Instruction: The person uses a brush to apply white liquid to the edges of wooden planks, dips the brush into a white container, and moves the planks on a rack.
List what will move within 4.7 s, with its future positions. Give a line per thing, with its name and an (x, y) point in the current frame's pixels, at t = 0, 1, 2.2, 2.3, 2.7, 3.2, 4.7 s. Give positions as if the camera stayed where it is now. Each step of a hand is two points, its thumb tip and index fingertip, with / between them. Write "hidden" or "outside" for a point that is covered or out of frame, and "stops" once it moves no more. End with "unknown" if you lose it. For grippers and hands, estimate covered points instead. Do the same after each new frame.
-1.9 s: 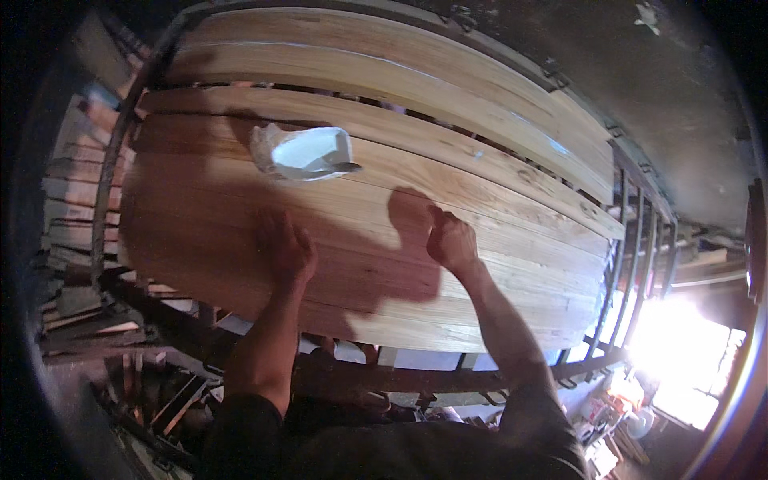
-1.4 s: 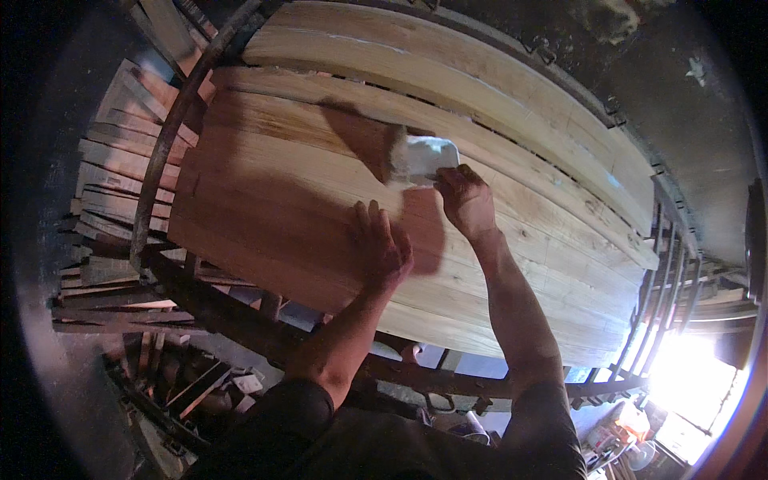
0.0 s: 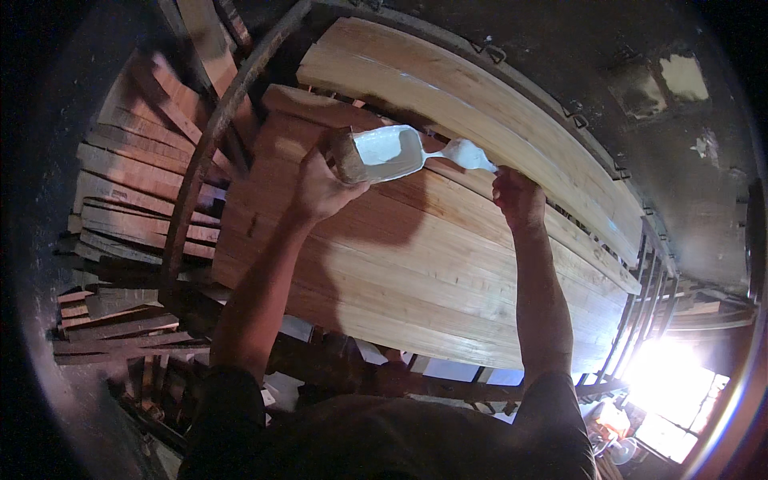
white plastic glue container: (377, 155) (311, 206) (370, 237) stops
glue brush: (475, 158) (465, 153) (285, 81) (290, 85) (452, 153) (539, 188) (518, 191)
left hand: (369, 181)/(352, 134) (310, 238)/(281, 204) (304, 228)/(291, 212) (302, 231)/(288, 215) (304, 234)/(293, 216) (302, 233)/(289, 213) (311, 238)/(292, 210)
right hand: (516, 168)/(508, 167) (497, 163)/(494, 164) (304, 74)/(303, 68) (312, 80)/(312, 75) (477, 156)/(474, 153) (558, 200)/(553, 197) (512, 207)/(513, 194)

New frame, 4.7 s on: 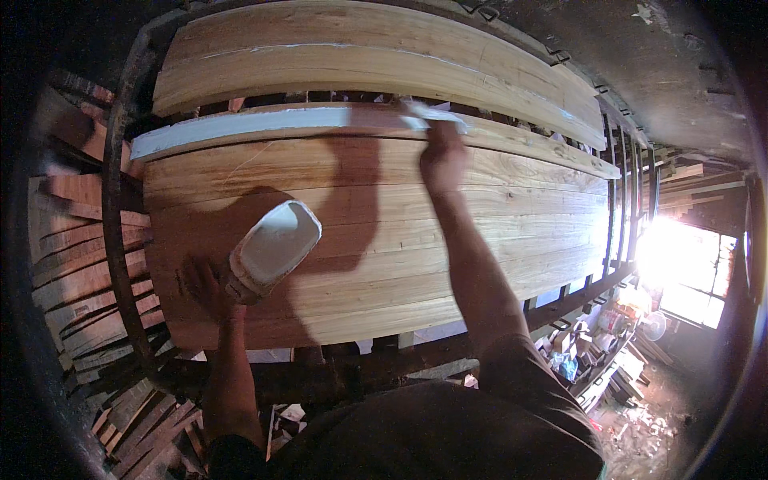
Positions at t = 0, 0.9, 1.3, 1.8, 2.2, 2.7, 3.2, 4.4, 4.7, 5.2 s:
glue brush: (430, 118) (288, 92) (329, 88) (362, 89) (221, 86) (152, 119) (294, 108) (507, 147) (492, 124) (466, 162)
left hand: (235, 269)/(202, 254) (222, 270)/(198, 257) (220, 273)/(200, 261) (215, 271)/(198, 261) (213, 272)/(196, 262) (219, 270)/(205, 262) (220, 270)/(201, 259) (216, 269)/(191, 257) (230, 268)/(203, 256) (227, 268)/(199, 253)
right hand: (433, 138)/(427, 122) (308, 78)/(315, 80) (349, 72)/(354, 77) (377, 72)/(384, 74) (231, 67)/(234, 69) (152, 104)/(158, 105) (311, 91)/(314, 93) (528, 151)/(527, 151) (507, 134)/(504, 128) (480, 175)/(473, 177)

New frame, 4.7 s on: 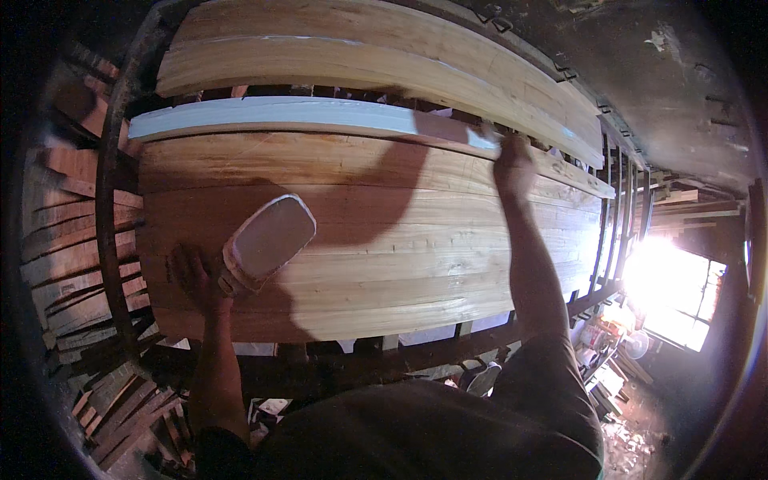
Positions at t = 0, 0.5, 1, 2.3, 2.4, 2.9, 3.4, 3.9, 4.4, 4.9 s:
white plastic glue container: (268, 244) (268, 244) (268, 244) (268, 244) (268, 244) (268, 244) (268, 244) (268, 244) (281, 247) (525, 336)
glue brush: (493, 136) (463, 170) (374, 140) (150, 107) (133, 117) (245, 102) (481, 134) (464, 139) (538, 215) (550, 339)
left hand: (220, 259)/(194, 244) (218, 258)/(191, 242) (224, 258)/(194, 240) (208, 262)/(193, 251) (207, 261)/(194, 253) (207, 260)/(192, 249) (217, 257)/(200, 243) (211, 260)/(189, 247) (291, 275)/(265, 242) (510, 348)/(515, 328)
right hand: (507, 147)/(504, 140) (476, 185)/(468, 186) (402, 166)/(402, 162) (156, 89)/(158, 95) (142, 96)/(144, 102) (265, 88)/(269, 92) (506, 139)/(504, 143) (487, 163)/(487, 156) (554, 233)/(552, 227) (555, 343)/(556, 344)

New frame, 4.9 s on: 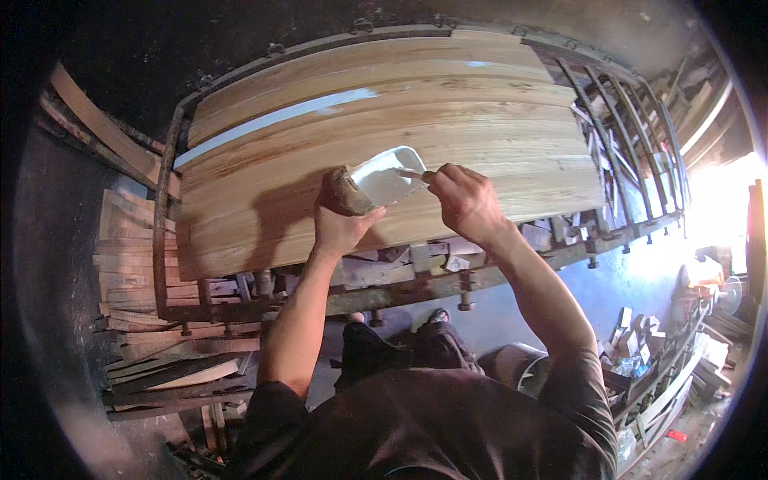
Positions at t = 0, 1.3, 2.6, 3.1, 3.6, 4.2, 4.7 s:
white plastic glue container: (378, 180) (417, 95) (418, 130) stops
glue brush: (412, 174) (459, 81) (560, 99) (523, 88) (579, 99) (418, 85) (458, 92)
left hand: (383, 207)/(360, 173) (426, 114)/(396, 94) (365, 207)/(347, 207) (363, 200)/(344, 200) (363, 189)/(344, 187) (376, 179)/(359, 176) (378, 180)/(357, 181)
right hand: (441, 188)/(433, 182) (484, 83)/(482, 85) (577, 99)/(576, 101) (543, 98)/(538, 93) (589, 95)/(589, 97) (428, 74)/(427, 78) (468, 89)/(469, 92)

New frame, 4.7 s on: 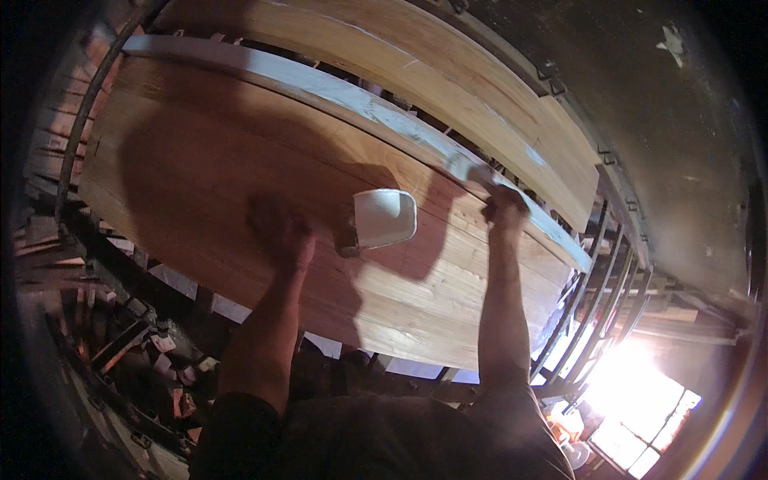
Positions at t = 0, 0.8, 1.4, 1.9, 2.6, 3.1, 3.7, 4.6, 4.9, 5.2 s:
glue brush: (479, 176) (574, 254) (569, 275) (552, 274) (582, 278) (582, 257) (575, 256) (555, 216) (497, 164) (528, 196)
right hand: (494, 185)/(492, 188) (563, 273)/(562, 271) (560, 294)/(559, 291) (543, 292)/(543, 290) (589, 291)/(588, 292) (592, 270)/(592, 270) (587, 270)/(586, 271) (564, 223)/(564, 222) (509, 185)/(507, 176) (547, 211)/(547, 210)

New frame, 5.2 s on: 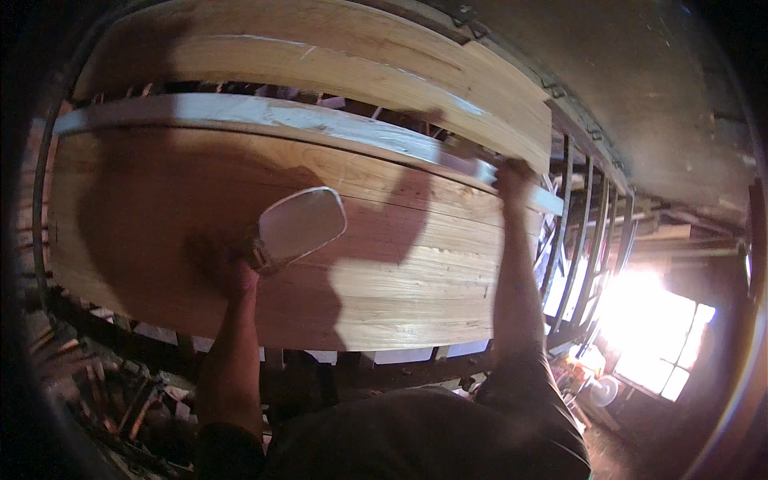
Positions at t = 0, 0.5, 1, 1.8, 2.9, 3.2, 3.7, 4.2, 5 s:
glue brush: (473, 152) (357, 106) (412, 145) (375, 226) (409, 119) (239, 78) (433, 151) (392, 142) (521, 182)
right hand: (498, 162)/(498, 162) (389, 99)/(390, 106) (441, 158)/(438, 152) (408, 210)/(408, 213) (433, 112)/(436, 114) (269, 60)/(271, 60) (449, 141)/(451, 144) (412, 147)/(414, 153) (541, 193)/(541, 190)

